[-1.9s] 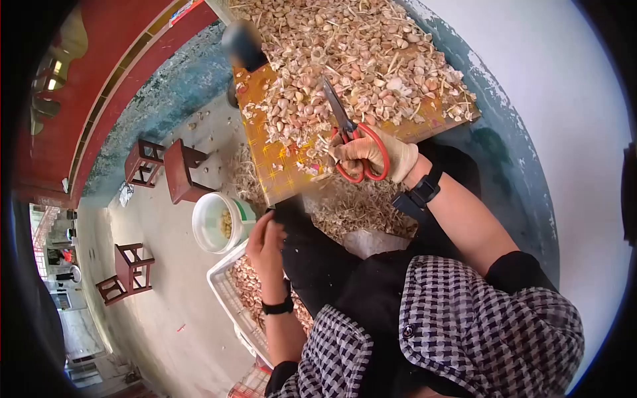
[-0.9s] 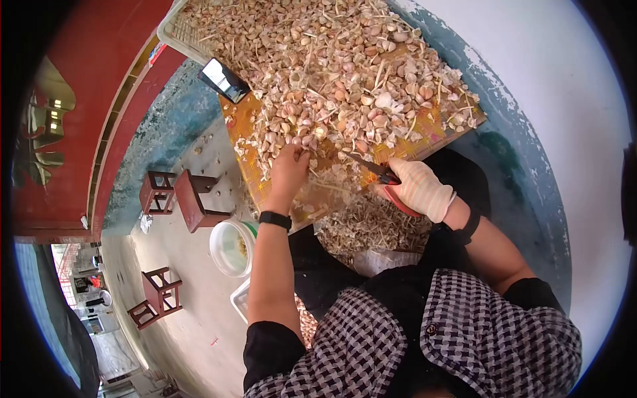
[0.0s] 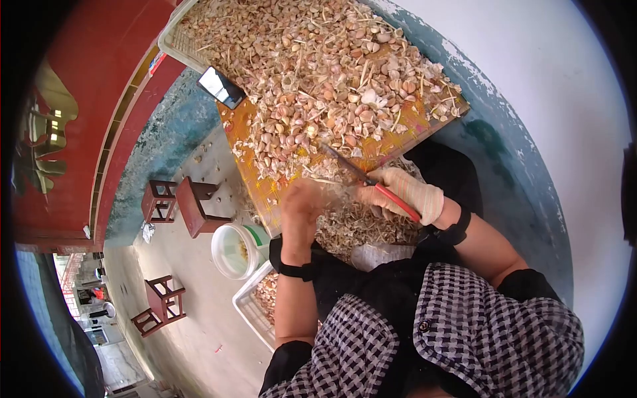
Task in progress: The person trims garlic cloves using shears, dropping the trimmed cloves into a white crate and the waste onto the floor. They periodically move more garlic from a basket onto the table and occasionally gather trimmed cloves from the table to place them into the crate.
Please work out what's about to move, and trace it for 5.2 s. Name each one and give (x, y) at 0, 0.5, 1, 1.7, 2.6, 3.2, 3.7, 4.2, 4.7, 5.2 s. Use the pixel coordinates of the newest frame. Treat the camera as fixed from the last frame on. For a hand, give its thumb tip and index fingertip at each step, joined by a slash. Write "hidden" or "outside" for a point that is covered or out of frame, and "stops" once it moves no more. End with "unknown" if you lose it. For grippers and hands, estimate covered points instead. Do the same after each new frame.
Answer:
red-handled shears: (369, 181) (398, 167) (356, 181) (364, 202) (321, 201) (274, 157) (287, 207) (354, 197) (421, 189) (431, 178)
garlic clove: hidden (313, 124) (304, 160) (294, 192) hidden hidden hidden hidden hidden hidden
garlic clove: hidden hidden hidden hidden hidden hidden hidden hidden (315, 142) (343, 136)
left hand: (304, 182)/(312, 185) (319, 131)/(311, 127) (301, 163)/(308, 159) (285, 197)/(289, 183) (297, 325)/(297, 330) (285, 330)/(289, 330) (273, 250)/(265, 235) (324, 215)/(323, 205) (325, 141)/(319, 145) (344, 133)/(347, 140)
right hand: (355, 194)/(360, 199) (389, 178)/(398, 166) (348, 193)/(368, 174) (350, 213)/(357, 232) (312, 214)/(325, 201) (276, 158)/(269, 146) (279, 218)/(281, 213) (342, 221)/(341, 214) (412, 196)/(420, 184) (422, 187)/(433, 174)

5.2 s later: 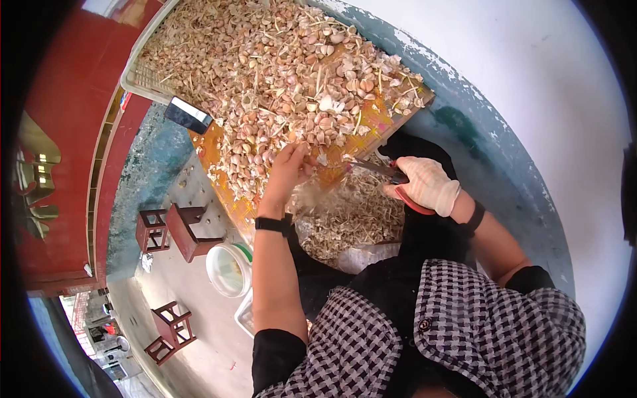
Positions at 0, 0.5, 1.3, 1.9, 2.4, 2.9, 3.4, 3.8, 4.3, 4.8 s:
red-handled shears: (397, 178) (375, 179) (411, 169) (383, 158) (353, 219) (349, 225) (306, 123) (315, 114) (338, 186) (356, 202)
garlic clove: (304, 149) (322, 175) hidden hidden hidden hidden hidden hidden hidden hidden
garlic clove: hidden hidden (312, 136) (324, 138) (295, 192) hidden hidden hidden hidden hidden
garlic piece with papery skin: hidden hidden hidden hidden hidden hidden hidden (306, 131) (300, 192) (297, 211)
left hand: (304, 147)/(309, 153) (317, 174)/(325, 174) (303, 131)/(312, 135) (315, 134)/(321, 136) (293, 200)/(294, 194) (266, 301)/(265, 298) (270, 321)/(268, 321) (267, 201)/(266, 188) (305, 193)/(305, 185) (307, 215)/(307, 193)
right hand: (388, 189)/(400, 174) (371, 192)/(382, 170) (395, 181)/(408, 178) (374, 174)/(395, 157) (339, 234)/(351, 237) (339, 236)/(349, 223) (315, 122)/(313, 114) (306, 129)/(314, 122) (322, 205)/(329, 198) (355, 218)/(370, 188)

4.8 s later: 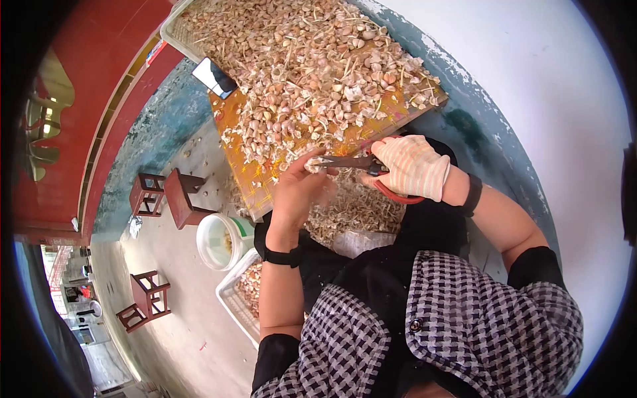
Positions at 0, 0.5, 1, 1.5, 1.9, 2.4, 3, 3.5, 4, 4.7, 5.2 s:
red-handled shears: (370, 166) (380, 171) (388, 180) (362, 160) (342, 131) (335, 100) (356, 139) (341, 174) (357, 158) (370, 184) (366, 211)
garlic piece with papery skin: (315, 165) (325, 170) (336, 176) (345, 157) hidden hidden hidden hidden hidden hidden hidden
garlic clove: hidden hidden hidden hidden hidden (334, 85) (311, 138) (322, 150) (334, 164) (310, 190) hidden
left hand: (324, 169)/(327, 151) (340, 174)/(343, 171) (350, 180)/(352, 176) (338, 157)/(349, 158) (312, 144)/(326, 150) (309, 124)/(323, 124) (295, 137)/(305, 131) (323, 166)/(331, 164) (332, 170)/(334, 160) (304, 195)/(309, 183) (289, 229)/(294, 220)
right hand: (368, 180)/(385, 157) (378, 185)/(390, 164) (380, 192)/(394, 174) (352, 171)/(351, 162) (339, 141)/(344, 129) (336, 108)/(335, 100) (351, 149)/(362, 134) (335, 190)/(338, 170) (340, 163)/(339, 161) (366, 201)/(372, 170) (357, 228)/(366, 218)

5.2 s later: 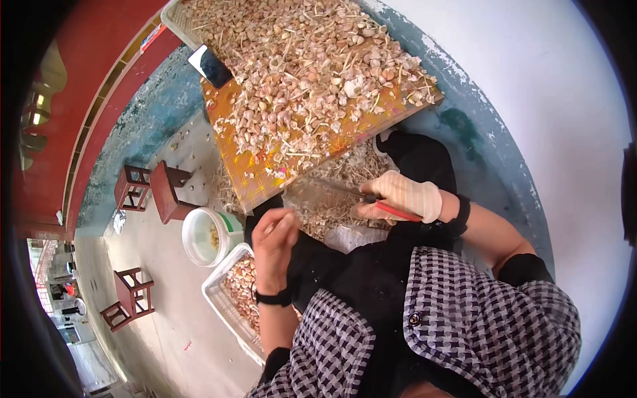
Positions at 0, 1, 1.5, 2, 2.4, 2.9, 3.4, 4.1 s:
red-handled shears: (369, 200) (366, 140) (361, 188) (332, 102) (326, 101) (324, 88) (323, 101) (316, 105)
left hand: (288, 218)/(292, 209) (343, 140)/(355, 149) (330, 158)/(336, 164) (316, 122)/(308, 121) (313, 122)/(305, 119) (295, 117)/(305, 125) (292, 130)/(301, 127) (296, 140)/(302, 134)
right hand: (361, 216)/(368, 207) (356, 155)/(354, 151) (371, 195)/(368, 172) (330, 107)/(337, 103) (333, 105)/(336, 100) (319, 96)/(328, 93) (324, 105)/(330, 99) (314, 113)/(318, 99)

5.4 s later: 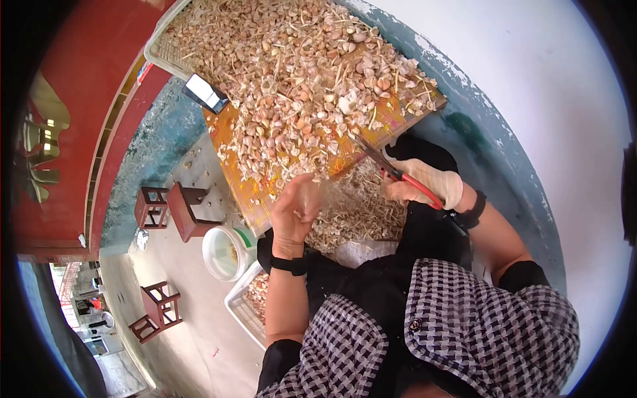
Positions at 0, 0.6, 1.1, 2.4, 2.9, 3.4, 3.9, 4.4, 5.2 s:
red-handled shears: (395, 174) (408, 174) (361, 163) (374, 175) (379, 168) (395, 167) (379, 167) (382, 181) (418, 169)
garlic clove: hidden (304, 116) (281, 144) hidden hidden hidden hidden hidden hidden
garlic clove: hidden hidden hidden hidden hidden (318, 118) (329, 145) (329, 159) hidden
left hand: (293, 188)/(308, 174) (309, 121)/(299, 118) (271, 145)/(275, 147) (277, 304)/(275, 305) (302, 127)/(300, 128) (320, 126)/(310, 124) (315, 149)/(317, 136) (326, 163)/(308, 133) (332, 123)/(322, 121)
right hand: (384, 194)/(389, 187) (395, 183)/(404, 176) (352, 176)/(368, 163) (363, 189)/(372, 181) (372, 178)/(378, 169) (389, 175)/(395, 164) (373, 179)/(388, 161) (376, 191)/(389, 181) (400, 171)/(407, 163)

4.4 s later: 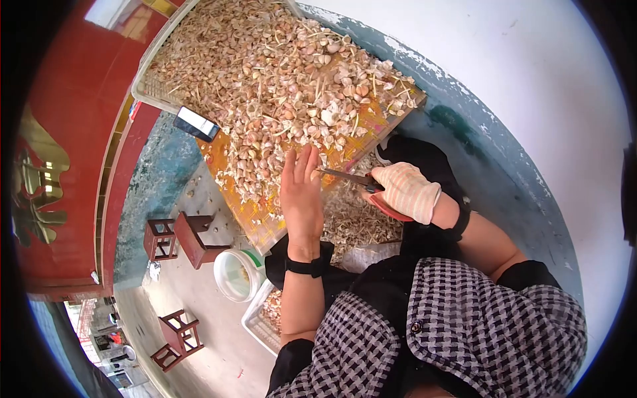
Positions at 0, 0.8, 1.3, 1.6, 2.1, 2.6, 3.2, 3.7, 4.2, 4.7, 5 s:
red-handled shears: (370, 185) (405, 168) (372, 172) (350, 180) (368, 173) (349, 138) (297, 130) (310, 110) (317, 116) (301, 176) (313, 204)
garlic clove: hidden (315, 129) (287, 163) (294, 182) hidden hidden hidden hidden hidden hidden hidden
left hand: (312, 176)/(293, 150) (318, 137)/(308, 136) (277, 159)/(282, 165) (289, 179)/(297, 186) (278, 181)/(287, 188) (296, 153)/(295, 155) (292, 158)/(284, 157) (293, 158)/(290, 152) (284, 153)/(284, 152) (288, 186)/(294, 181) (283, 213)/(287, 209)
right hand: (366, 196)/(378, 185) (387, 173)/(394, 164) (368, 184)/(379, 165) (355, 190)/(362, 169) (354, 186)/(362, 171) (342, 149)/(349, 140) (299, 134)/(305, 123) (303, 126)/(305, 132) (307, 131)/(314, 136) (294, 186)/(296, 170) (315, 216)/(309, 192)

